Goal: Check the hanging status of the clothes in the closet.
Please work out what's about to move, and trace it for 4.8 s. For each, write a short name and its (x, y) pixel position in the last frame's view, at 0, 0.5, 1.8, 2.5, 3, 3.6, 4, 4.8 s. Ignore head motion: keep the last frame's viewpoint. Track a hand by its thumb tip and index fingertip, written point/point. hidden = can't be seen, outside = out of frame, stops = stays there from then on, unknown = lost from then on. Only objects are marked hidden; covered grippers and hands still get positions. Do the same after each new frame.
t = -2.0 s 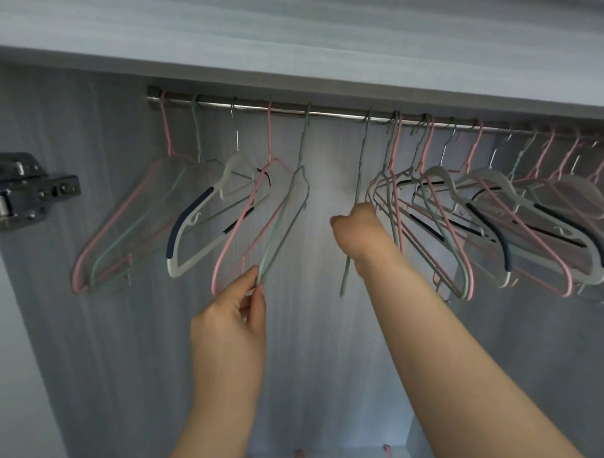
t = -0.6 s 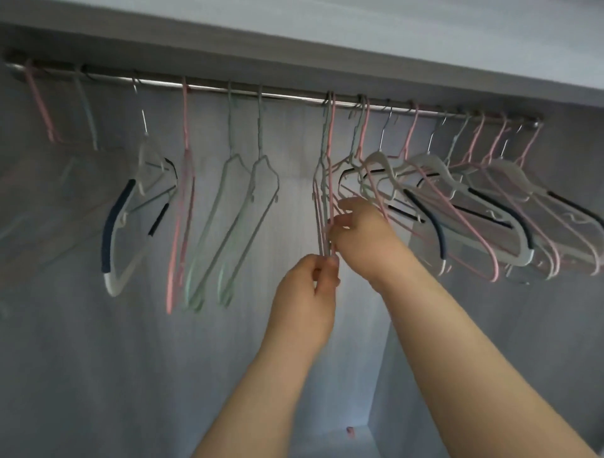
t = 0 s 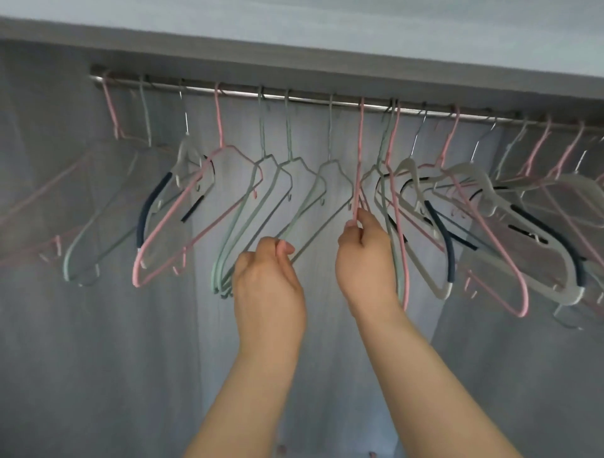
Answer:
green wire hanger: (311, 215) (276, 212) (287, 222) stops
pink wire hanger: (357, 217) (330, 213) (323, 228) stops
green wire hanger: (387, 227) (387, 227) (355, 222) (336, 224) (353, 219) (358, 221) (365, 234) (365, 234)
pink wire hanger: (396, 227) (396, 227) (386, 227) (387, 230) (389, 227) (390, 219) (384, 233) (384, 233)
white hanger with navy pads: (420, 222) (420, 222) (420, 222) (418, 206) (422, 216) (422, 216) (422, 216) (424, 224)
pink wire hanger: (467, 236) (467, 236) (467, 236) (467, 236) (467, 236) (467, 236) (463, 235) (455, 228)
left hand: (278, 242)/(289, 244) (250, 248)/(250, 236) (350, 250)/(356, 264) (347, 258)/(340, 238) (354, 271)/(348, 230) (374, 267)/(353, 232) (461, 285)/(458, 248) (434, 273)/(429, 238)
right hand: (354, 219)/(353, 201) (335, 218)/(341, 197) (402, 224)/(392, 220) (394, 230)/(403, 227) (389, 246)/(387, 232) (393, 253)/(402, 222) (466, 229)/(459, 201) (461, 231)/(467, 208)

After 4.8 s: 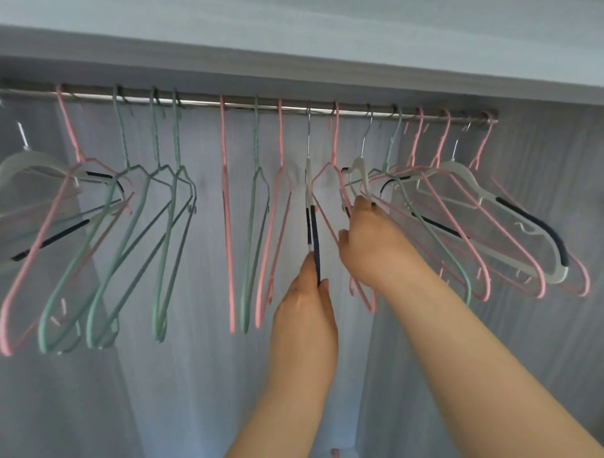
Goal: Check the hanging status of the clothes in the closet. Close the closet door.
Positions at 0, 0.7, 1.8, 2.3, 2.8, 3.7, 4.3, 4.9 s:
white hanger with navy pads: (311, 227) (317, 224) (330, 230) stops
pink wire hanger: (342, 227) (347, 226) (375, 239) stops
white hanger with navy pads: (361, 194) (361, 194) (401, 222) (391, 216) (403, 226) stops
green wire hanger: (420, 231) (420, 231) (420, 231) (420, 231) (424, 234) (408, 233) (471, 228) (474, 241)
pink wire hanger: (439, 229) (439, 229) (439, 229) (439, 229) (439, 229) (439, 229) (451, 221) (494, 236)
left hand: (321, 278)/(315, 241) (328, 281)/(316, 237) (458, 286)/(446, 248) (414, 280)/(425, 252) (488, 313)/(482, 288) (430, 308)/(424, 268) (523, 318)/(507, 275) (525, 322)/(537, 303)
right hand: (348, 229)/(355, 205) (352, 228)/(346, 220) (428, 231)/(408, 227) (404, 241)/(394, 238) (462, 236)/(454, 199) (413, 265)/(398, 240) (460, 234)/(437, 231) (506, 220)/(495, 205)

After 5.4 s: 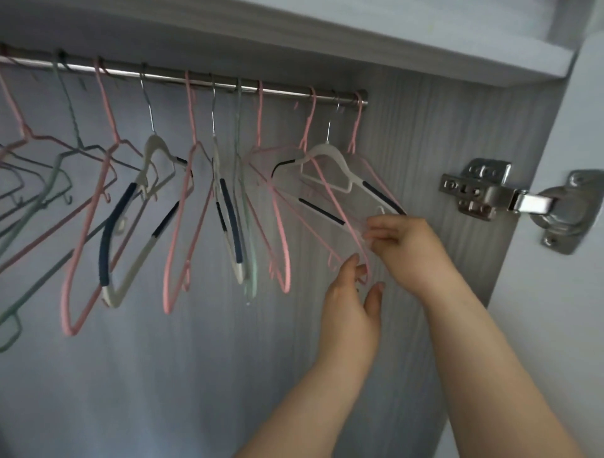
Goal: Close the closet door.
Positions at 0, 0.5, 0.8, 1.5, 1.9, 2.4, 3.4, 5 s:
pink wire hanger: (326, 212) (304, 211) (296, 209) (307, 212) (307, 212) (309, 211) (304, 214) (308, 208)
white hanger with navy pads: (340, 194) (340, 194) (340, 194) (336, 202) (331, 195) (333, 203) (338, 203) (326, 200)
left hand: (381, 282)/(364, 252) (335, 280)/(353, 261) (328, 284)/(342, 279) (332, 276)/(344, 281) (336, 278)/(347, 278) (338, 281)/(345, 269) (323, 288)/(337, 270) (315, 280)/(294, 219)
right hand: (377, 241)/(361, 228) (335, 246)/(318, 228) (325, 240)/(317, 216) (365, 216)/(369, 214) (359, 210)/(347, 202) (375, 187)/(380, 163) (357, 199)/(340, 195) (318, 215)/(309, 194)

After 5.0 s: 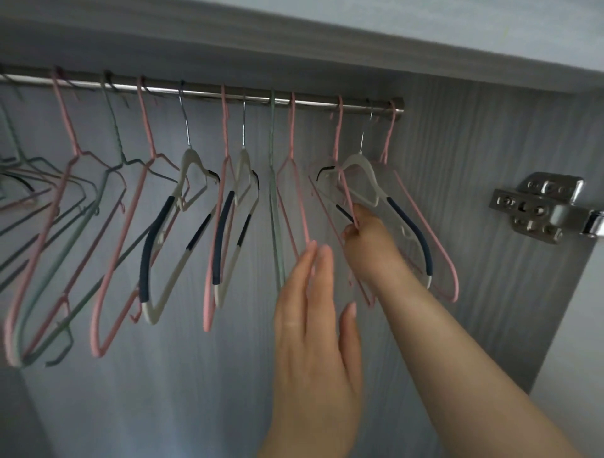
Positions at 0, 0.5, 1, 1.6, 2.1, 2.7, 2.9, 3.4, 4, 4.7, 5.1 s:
green wire hanger: (277, 231) (277, 231) (277, 231) (277, 231) (245, 232) (238, 238) (238, 238) (238, 238) hidden hidden hidden
pink wire hanger: (294, 217) (304, 216) (309, 216) (303, 221) (292, 227) (273, 225) (273, 225) (273, 225) hidden hidden hidden
left hand: (357, 305)/(336, 241) (321, 300)/(308, 229) (339, 284)/(317, 223) (328, 340)/(306, 280) (270, 324)/(244, 264) (249, 327)/(243, 278) (184, 317)/(170, 270) outside outside outside unknown
right hand: (352, 230)/(342, 207) (355, 214)/(356, 183) (349, 212)/(342, 194) (299, 236)/(299, 213) (303, 246)/(294, 210) (286, 226)/(298, 181) (234, 211)/(234, 157) (39, 291)/(25, 215) outside outside outside

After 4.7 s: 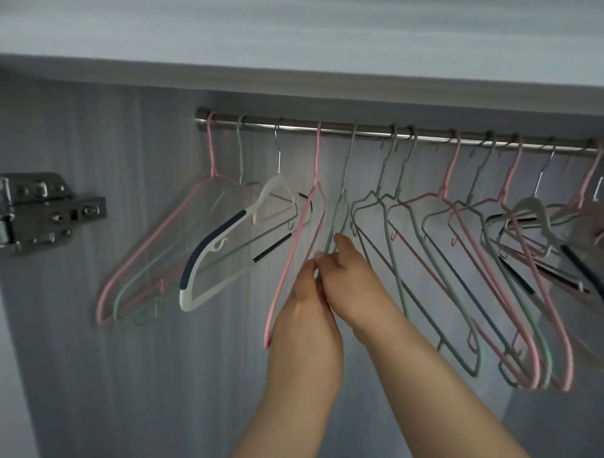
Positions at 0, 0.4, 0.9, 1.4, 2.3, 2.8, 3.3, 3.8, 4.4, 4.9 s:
green wire hanger: (193, 246) (193, 246) (193, 246) (196, 241) (202, 233) (197, 234) (193, 234) (187, 249) stops
white hanger with navy pads: (255, 234) (255, 234) (257, 223) (230, 215) (248, 230) (248, 230) (248, 230) (248, 230) (246, 219) (241, 220)
pink wire hanger: (297, 250) (297, 250) (296, 228) (286, 260) (286, 260) (286, 260) (286, 260) (286, 260) (275, 253) (252, 253)
green wire hanger: (335, 236) (300, 271) stops
left hand: (314, 282)/(311, 240) (262, 284)/(275, 269) (212, 244)/(222, 244) (193, 247)/(199, 245) (170, 267)/(172, 234) unknown
right hand: (316, 247)/(331, 223) (315, 235)/(340, 207) (234, 247)/(260, 197) (190, 242)/(206, 219) (160, 284)/(195, 233) (122, 308)/(168, 242) (154, 287)/(203, 219) (294, 227)/(301, 215) (264, 247)/(259, 255) (246, 242)/(252, 237)

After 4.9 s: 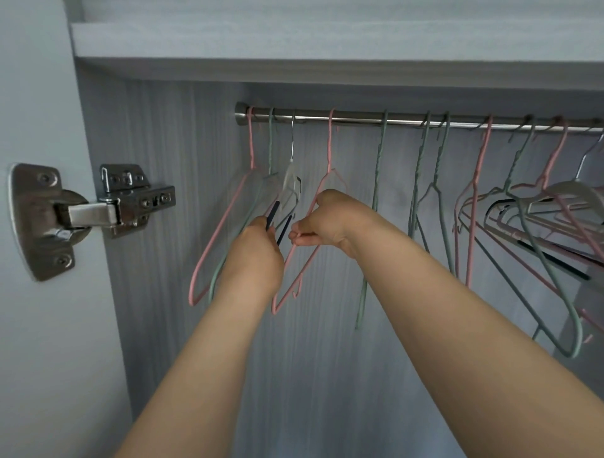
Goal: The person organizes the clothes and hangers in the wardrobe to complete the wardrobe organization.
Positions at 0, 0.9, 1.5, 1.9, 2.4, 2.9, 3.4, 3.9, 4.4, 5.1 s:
white hanger with navy pads: (285, 208) (276, 222) stops
green wire hanger: (367, 260) (367, 260) (353, 240) (336, 244) stops
green wire hanger: (412, 231) (412, 231) (412, 231) (412, 231) (406, 258) (383, 247) (377, 249) stops
green wire hanger: (434, 231) (434, 231) (434, 231) (434, 231) (434, 231) (434, 231) (434, 231) (422, 251) (440, 256) (452, 262)
pink wire hanger: (466, 241) (466, 241) (466, 241) (466, 241) (466, 241) (466, 241) (466, 241) (466, 241) (466, 241) (512, 243)
left hand: (263, 226)/(268, 228) (398, 280)/(375, 247) (359, 300)/(357, 300) (370, 297)/(365, 254) (411, 307)/(401, 274) (381, 310)/(389, 309) (468, 298)/(470, 272) (423, 301)/(427, 270) (435, 304)/(442, 281) (583, 310)/(557, 273)
right hand: (293, 229)/(295, 225) (383, 217)/(392, 209) (355, 236)/(353, 226) (391, 204)/(390, 190) (407, 236)/(415, 224) (375, 247)/(388, 243) (443, 232)/(454, 212) (406, 248)/(406, 238) (421, 244)/(428, 240) (517, 236)/(526, 235)

